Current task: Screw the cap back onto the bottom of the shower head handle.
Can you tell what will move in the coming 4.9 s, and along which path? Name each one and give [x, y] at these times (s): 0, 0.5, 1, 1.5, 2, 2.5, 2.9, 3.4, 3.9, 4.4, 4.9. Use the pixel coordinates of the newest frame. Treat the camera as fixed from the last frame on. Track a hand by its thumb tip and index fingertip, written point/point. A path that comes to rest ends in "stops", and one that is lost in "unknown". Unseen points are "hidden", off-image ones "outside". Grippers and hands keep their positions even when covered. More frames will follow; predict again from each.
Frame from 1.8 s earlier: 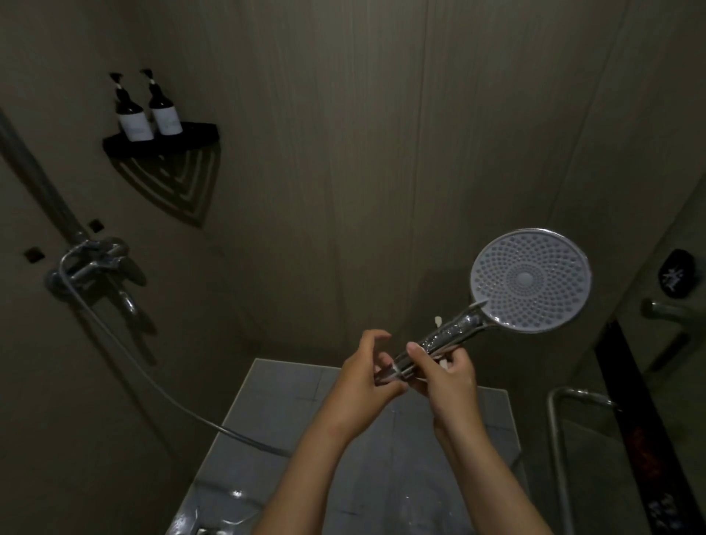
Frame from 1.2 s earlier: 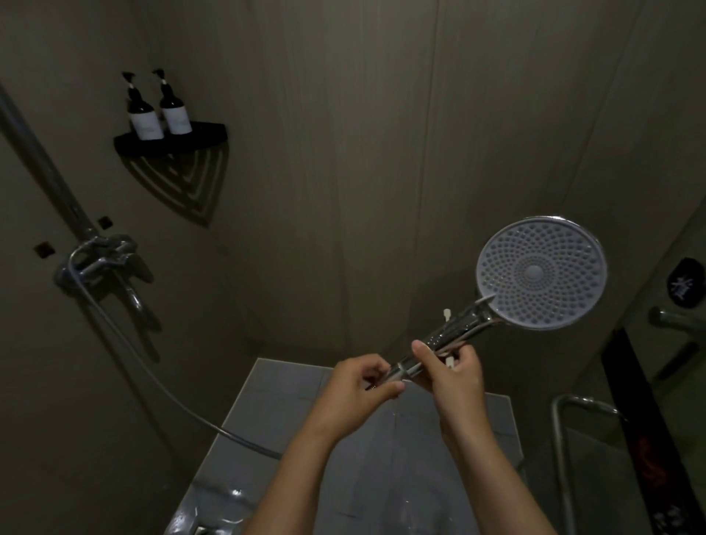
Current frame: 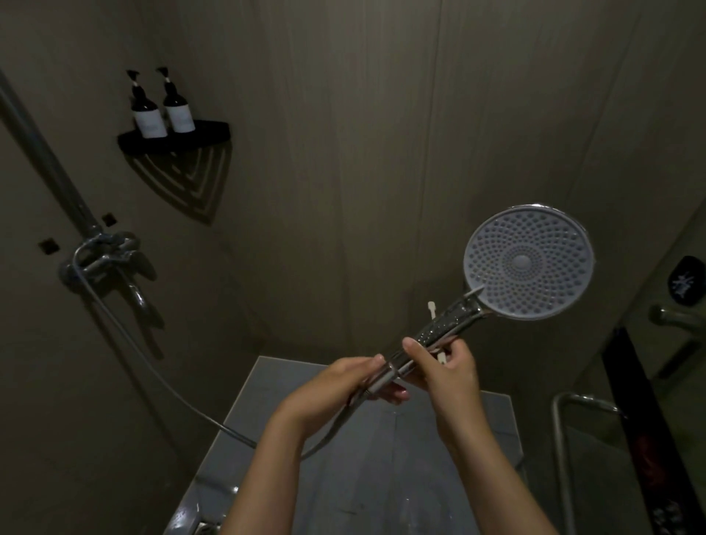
chrome handheld shower head: [505, 280] [515, 285] [504, 278] [526, 286] [517, 269] [533, 267] [519, 252] [497, 240] [529, 260] [512, 251] [520, 240]
white toothbrush: [437, 332] [442, 326] [421, 322] [441, 329] [427, 318] [465, 327] [457, 301] [440, 314] [438, 312] [438, 315] [470, 325]
metal shower hose with chrome end cap: [377, 382] [384, 372] [373, 387] [380, 371] [389, 375] [411, 366] [419, 366] [404, 363] [396, 370] [396, 374] [415, 361]
left hand: [388, 358]/[406, 375] [398, 385]/[390, 371] [383, 365]/[400, 390] [400, 368]/[397, 370] [395, 375]/[405, 387] [426, 364]/[412, 364] [430, 363]/[427, 384] [419, 360]/[414, 382] [410, 373]/[413, 382] [420, 373]/[409, 393] [433, 362]/[418, 364]
right hand: [404, 341]/[419, 340] [405, 338]/[419, 336] [397, 346]/[407, 341] [409, 336]/[422, 336] [409, 343]/[416, 336] [428, 330]/[441, 335] [436, 319]/[444, 309] [453, 318]/[432, 304] [438, 334]/[427, 315] [434, 323]/[425, 312] [440, 309]/[439, 310]

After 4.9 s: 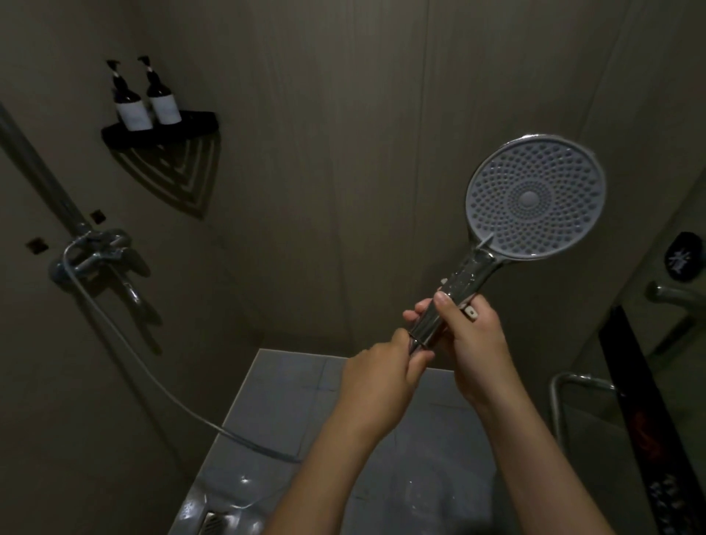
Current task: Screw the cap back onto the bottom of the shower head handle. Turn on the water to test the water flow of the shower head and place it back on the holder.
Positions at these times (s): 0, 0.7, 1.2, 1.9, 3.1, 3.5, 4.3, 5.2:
chrome handheld shower head: [514, 221] [517, 237] [485, 238] [373, 210] [207, 198] [179, 196] [180, 192] [174, 180]
white toothbrush: [466, 309] [468, 321] [441, 318] [342, 268] [211, 232] [191, 230] [192, 225] [188, 214]
metal shower hose with chrome end cap: [411, 347] [405, 358] [379, 354] [291, 301] [191, 259] [177, 265] [178, 259] [175, 248]
left hand: [430, 347]/[415, 350] [422, 356]/[415, 376] [396, 352]/[392, 363] [305, 299]/[301, 305] [150, 240]/[159, 238] [102, 238]/[117, 235] [106, 230]/[108, 227] unknown
right hand: [435, 294]/[434, 295] [437, 303]/[436, 304] [409, 305]/[411, 301] [310, 265]/[313, 267] [189, 240]/[195, 235] [170, 238]/[178, 235] [171, 234]/[177, 228] [166, 221]/[171, 219]

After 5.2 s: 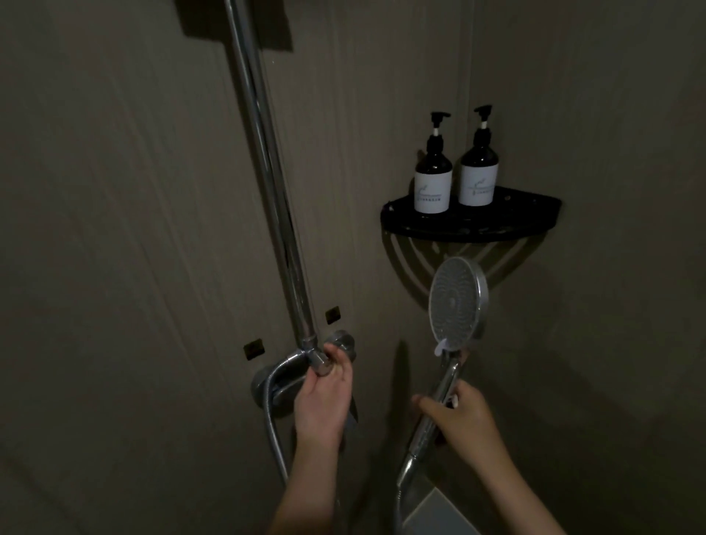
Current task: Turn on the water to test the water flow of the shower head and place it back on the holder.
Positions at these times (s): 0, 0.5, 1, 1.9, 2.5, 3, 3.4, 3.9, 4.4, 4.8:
chrome handheld shower head: [456, 323] [456, 328] [439, 327] [435, 332] [443, 344] [441, 342] [442, 344] [447, 346] [454, 348] [461, 351]
white toothbrush: [455, 400] [456, 407] [440, 406] [439, 412] [454, 401] [457, 399] [460, 401] [468, 399] [476, 404] [486, 407]
metal shower hose with chrome end cap: [408, 469] [412, 474] [400, 476] [395, 488] [407, 499] [416, 502] [419, 506] [425, 506] [430, 508] [437, 513]
right hand: [413, 396]/[423, 397] [412, 408]/[426, 409] [398, 407]/[409, 405] [396, 412]/[409, 412] [406, 415]/[418, 408] [411, 418]/[422, 413] [414, 418]/[427, 418] [419, 417]/[436, 420] [424, 417]/[446, 426] [429, 421]/[453, 428]

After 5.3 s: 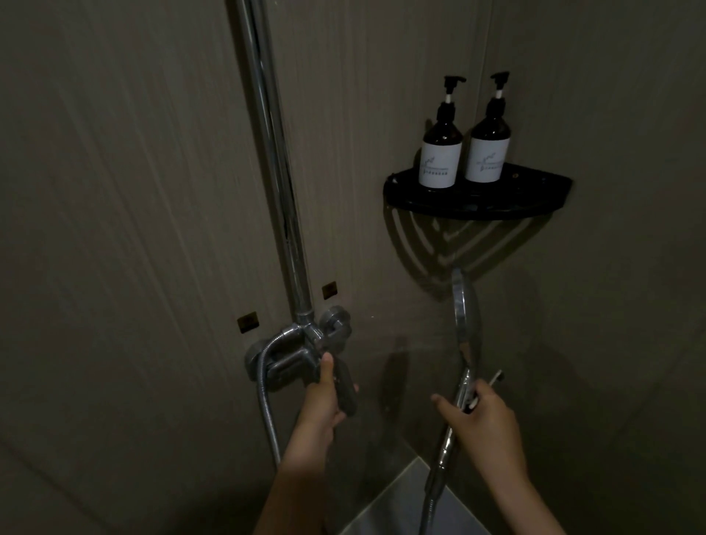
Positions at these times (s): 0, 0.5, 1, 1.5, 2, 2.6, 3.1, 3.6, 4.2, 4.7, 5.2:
chrome handheld shower head: [467, 333] [485, 344] [550, 426] outside hidden hidden hidden hidden hidden hidden hidden
white toothbrush: [489, 386] [507, 399] [578, 509] outside hidden hidden hidden hidden hidden hidden hidden
metal shower hose with chrome end cap: [435, 485] [443, 500] outside outside hidden hidden hidden hidden hidden hidden hidden
left hand: [329, 354]/[335, 366] [318, 380]/[339, 392] [373, 447]/[388, 458] outside unknown
right hand: [431, 397]/[455, 407] [445, 406]/[471, 420] [485, 491]/[526, 524] outside unknown

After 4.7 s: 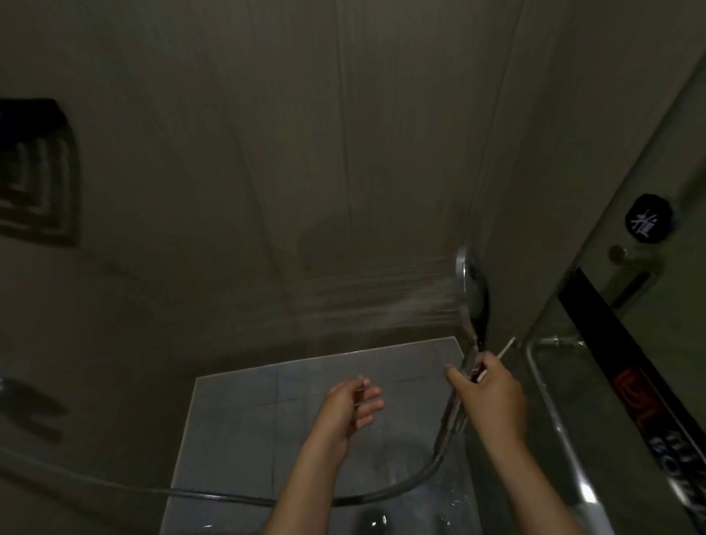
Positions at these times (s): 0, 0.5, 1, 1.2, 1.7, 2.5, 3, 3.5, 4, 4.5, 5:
chrome handheld shower head: [472, 309] [445, 302] [460, 310] [463, 308] [464, 298] [445, 311] [443, 326] [450, 317] [435, 302] [461, 305] [436, 288]
white toothbrush: [498, 357] [467, 346] hidden hidden hidden [447, 375] [460, 361] [460, 359] [449, 345] [456, 376] [450, 332]
metal shower hose with chrome end cap: [443, 441] [426, 441] [401, 427] [402, 430] [406, 424] [405, 441] [415, 451] [410, 446] [404, 429] [415, 422] [403, 414]
left hand: [361, 381]/[370, 384] [339, 386]/[348, 392] [338, 393]/[349, 398] [341, 392]/[351, 396] [342, 381]/[351, 384] [321, 353]/[332, 355] [282, 342]/[294, 343] [304, 357]/[312, 356] [417, 406]/[423, 384] [429, 405]/[435, 380] [411, 392]/[416, 367]
right hand: [448, 365]/[467, 376] [428, 372]/[434, 365] [418, 370]/[423, 371] [420, 367]/[424, 370] [424, 358]/[429, 363] [415, 372]/[423, 378] [420, 387]/[425, 382] [421, 380]/[427, 381] [410, 365]/[417, 365] [427, 364]/[434, 367] [407, 350]/[419, 351]

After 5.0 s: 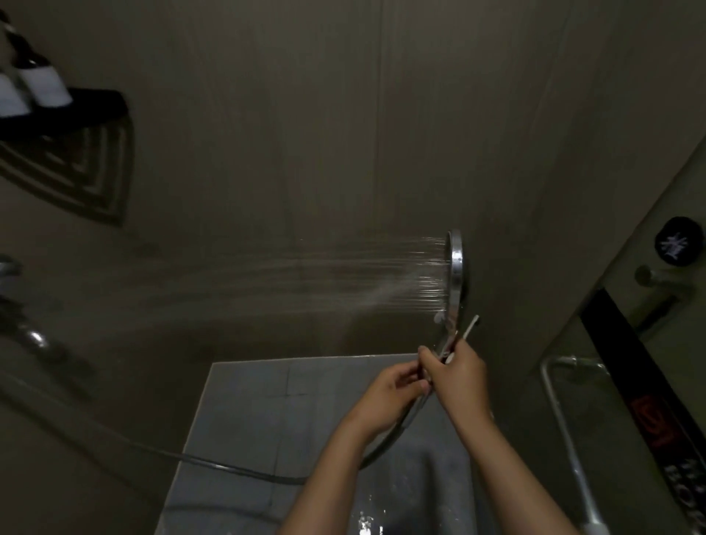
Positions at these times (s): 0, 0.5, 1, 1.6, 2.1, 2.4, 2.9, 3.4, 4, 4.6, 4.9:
chrome handheld shower head: [455, 291] [369, 279] [255, 255] [182, 243] [166, 230] [161, 231] [159, 225] [143, 229] [144, 225] [141, 219] [128, 207]
white toothbrush: [464, 335] [383, 318] [271, 281] [197, 264] [186, 247] [182, 246] [180, 241] [171, 240] [171, 238] [172, 229] [156, 217]
metal shower hose with chrome end cap: [410, 410] [349, 392] [244, 345] [166, 323] [163, 301] [161, 299] [161, 295] [162, 294] [159, 289] [169, 283] [158, 270]
left hand: [420, 389]/[428, 367] [350, 377]/[357, 356] [245, 326]/[255, 314] [148, 301]/[148, 290] [49, 304]/[54, 300] [48, 305]/[49, 300] [45, 309]/[46, 303] [40, 300]/[50, 303] [47, 309]/[54, 309] [46, 312]/[59, 306] [45, 308]/[74, 304]
right hand: [420, 348]/[432, 351] [345, 338]/[357, 335] [234, 299]/[250, 298] [166, 286]/[176, 279] [160, 269]/[170, 266] [157, 269]/[167, 266] [155, 264]/[165, 259] [150, 267]/[154, 258] [149, 263]/[154, 256] [149, 252]/[156, 249] [135, 239]/[137, 234]

